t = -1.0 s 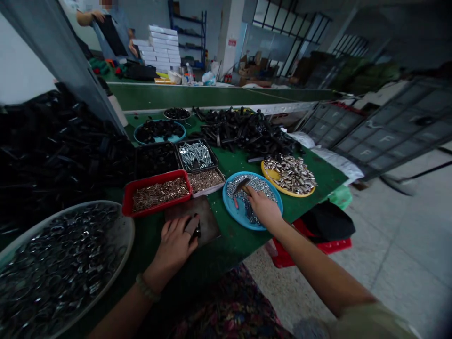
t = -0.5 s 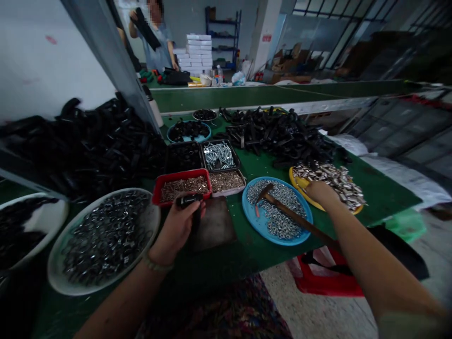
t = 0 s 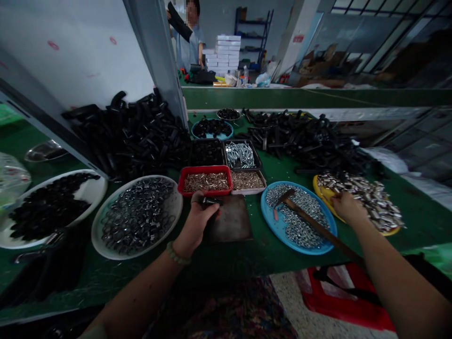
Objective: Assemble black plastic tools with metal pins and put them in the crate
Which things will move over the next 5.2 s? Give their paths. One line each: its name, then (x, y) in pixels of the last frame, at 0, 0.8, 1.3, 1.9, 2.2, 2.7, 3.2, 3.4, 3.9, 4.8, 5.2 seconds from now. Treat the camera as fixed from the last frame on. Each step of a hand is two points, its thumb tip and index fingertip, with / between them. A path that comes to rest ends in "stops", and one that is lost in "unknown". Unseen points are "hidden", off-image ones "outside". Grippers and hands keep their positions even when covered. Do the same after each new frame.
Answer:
black plastic tool handle: (210, 204) (215, 215) (215, 212) (210, 204) (213, 206) (224, 222) (221, 229) (223, 229) (223, 219) (216, 218) (216, 218)
curved black plastic lever: hidden hidden hidden hidden hidden (280, 203) (247, 231) (240, 235) (237, 224) (234, 211) (234, 211)
shiny metal sleeve: hidden (223, 210) (220, 209) (214, 199) (217, 195) (225, 201) (225, 222) (227, 223) (231, 213) hidden hidden
left hand: (218, 203)/(207, 195) (223, 219)/(216, 197) (225, 218)/(217, 196) (223, 207)/(219, 204) (220, 203)/(218, 198) (226, 206)/(228, 207) (230, 227)/(229, 226) (232, 229)/(232, 229) (217, 230)/(226, 220) (210, 177)/(214, 175) (217, 193)/(220, 185)
right hand: (336, 194)/(340, 193) (228, 213)/(227, 207) (229, 209)/(227, 206) (303, 162)/(299, 163) (318, 155)/(319, 153) (278, 182)/(271, 193) (236, 210)/(238, 225) (232, 213)/(234, 229) (221, 182)/(223, 182) (239, 196)/(233, 197) (247, 215)/(245, 217)

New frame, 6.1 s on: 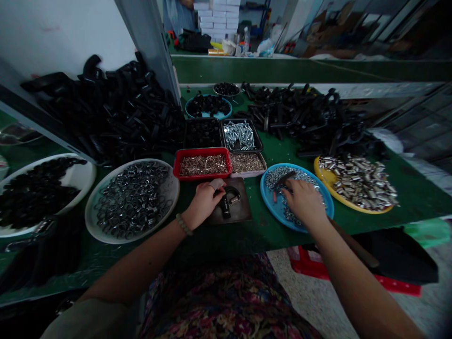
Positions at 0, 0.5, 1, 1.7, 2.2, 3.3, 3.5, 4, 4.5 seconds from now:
wooden-handled hammer: (311, 207) (276, 208) (242, 204) (298, 183) (298, 183) (298, 183) (298, 183) (310, 204) (244, 193)
curved black plastic lever: (232, 192) (233, 193) (229, 192) (231, 206) (231, 207) stops
left hand: (222, 194)/(225, 188) (224, 201)/(227, 196) (217, 205)/(220, 184) (218, 203)/(215, 207) (242, 157)/(241, 162) (215, 198)/(218, 199) (220, 199)/(220, 199) (221, 210)/(223, 203) (219, 214)/(223, 201)
right hand: (281, 190)/(286, 182) (272, 205)/(265, 193) (245, 205)/(237, 192) (250, 163)/(250, 162) (251, 164)/(247, 163) (226, 191)/(222, 190) (236, 189)/(230, 182) (305, 202)/(306, 196) (252, 203)/(244, 186)

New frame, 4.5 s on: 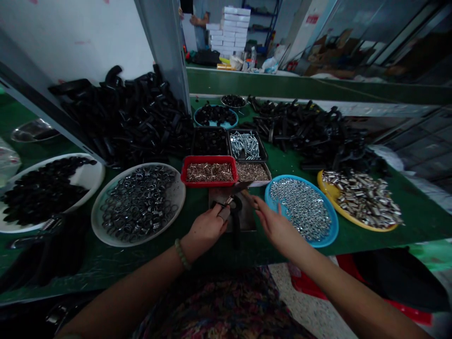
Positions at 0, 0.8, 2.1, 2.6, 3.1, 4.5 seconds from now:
wooden-handled hammer: (252, 202) (281, 215) hidden hidden hidden (305, 213)
left hand: (225, 223)/(229, 210) (248, 171)/(248, 173) (226, 202)/(224, 199) (232, 208)/(233, 209) (230, 215)/(233, 212) (101, 161)/(95, 167)
right hand: (260, 213)/(252, 196) (278, 220)/(272, 203) unknown

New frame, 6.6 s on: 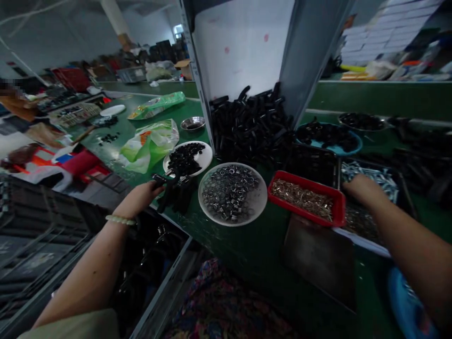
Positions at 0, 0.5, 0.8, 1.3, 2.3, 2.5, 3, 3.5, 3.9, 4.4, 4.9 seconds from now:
silver bolt: hidden hidden (410, 212) (374, 244) (316, 256) (321, 256) (359, 291) outside outside outside (397, 307)
small black plastic knob: hidden hidden hidden (311, 172) (317, 262) (324, 271) (366, 311) outside outside outside outside
left hand: (166, 188)/(161, 192) (229, 159)/(227, 154) (305, 166)/(309, 165) (319, 180)/(322, 180) (279, 219)/(283, 217) (254, 191)/(252, 190) (359, 296)/(348, 261) outside outside outside (406, 296)/(423, 300)
right hand: (344, 183)/(349, 187) (363, 190)/(362, 190) (401, 213)/(397, 207) (378, 251)/(374, 245) (322, 266)/(315, 255) (325, 272)/(320, 262) (370, 328)/(351, 295) outside outside outside outside/(412, 323)

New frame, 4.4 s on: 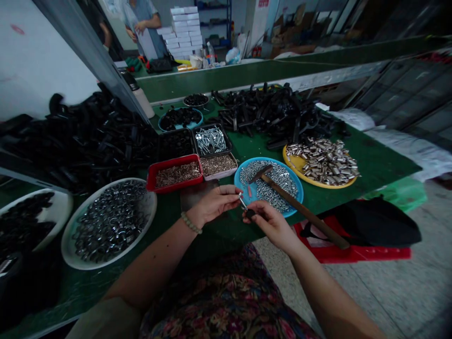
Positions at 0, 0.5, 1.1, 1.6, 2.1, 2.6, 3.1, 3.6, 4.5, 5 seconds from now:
silver bolt: (243, 203) (210, 204) (208, 199) (206, 196) (203, 209) (203, 225) (198, 236) (199, 222) hidden hidden
small black plastic knob: (249, 214) (221, 210) (215, 206) (213, 202) (209, 219) (209, 233) (206, 241) (204, 224) hidden hidden
black plastic tool handle: hidden hidden (107, 152) (76, 151) (164, 206) (187, 219) (190, 229) (189, 218) (199, 206) (200, 204)
left hand: (240, 199)/(241, 195) (198, 199)/(205, 194) (117, 160)/(117, 152) (84, 149)/(76, 146) (167, 208)/(165, 190) (198, 220)/(197, 211) (201, 241)/(197, 222) (199, 227)/(194, 208) (200, 214)/(202, 195) (201, 213)/(199, 194)
right hand: (254, 216)/(249, 210) (219, 210)/(219, 205) (215, 206)/(216, 201) (213, 202)/(215, 197) (215, 222)/(205, 218) (214, 237)/(205, 234) (208, 241)/(204, 234) (199, 227)/(205, 217) (188, 167)/(187, 165) (187, 170)/(184, 170)

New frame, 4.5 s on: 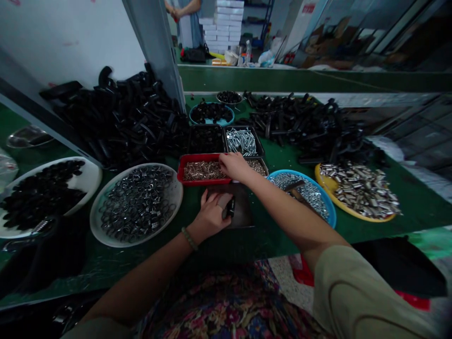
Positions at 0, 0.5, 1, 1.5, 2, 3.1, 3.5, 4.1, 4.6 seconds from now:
wooden-handled hammer: (302, 198) (302, 198) (302, 198) (302, 198) (313, 209) (327, 219) stops
black plastic tool handle: (228, 208) (229, 206) (229, 206) (229, 207) (231, 205) (232, 193) (226, 192) (217, 198) (216, 200)
shiny metal sleeve: hidden hidden hidden hidden hidden hidden (318, 180) (236, 195) (226, 200)
left hand: (228, 217)/(233, 197) (228, 216)/(229, 195) (229, 214)/(227, 194) (229, 214)/(227, 192) (230, 215)/(227, 192) (228, 181)/(232, 181) (237, 196)/(221, 181) (228, 202)/(217, 184) (229, 205)/(224, 193)
right hand: (222, 165)/(220, 163) (223, 169)/(219, 168) (236, 197)/(236, 198) (232, 200)/(232, 200) (301, 202)/(305, 193) (340, 190)/(336, 191) (314, 182)/(317, 176) (235, 200)/(234, 192) (236, 203)/(233, 201)

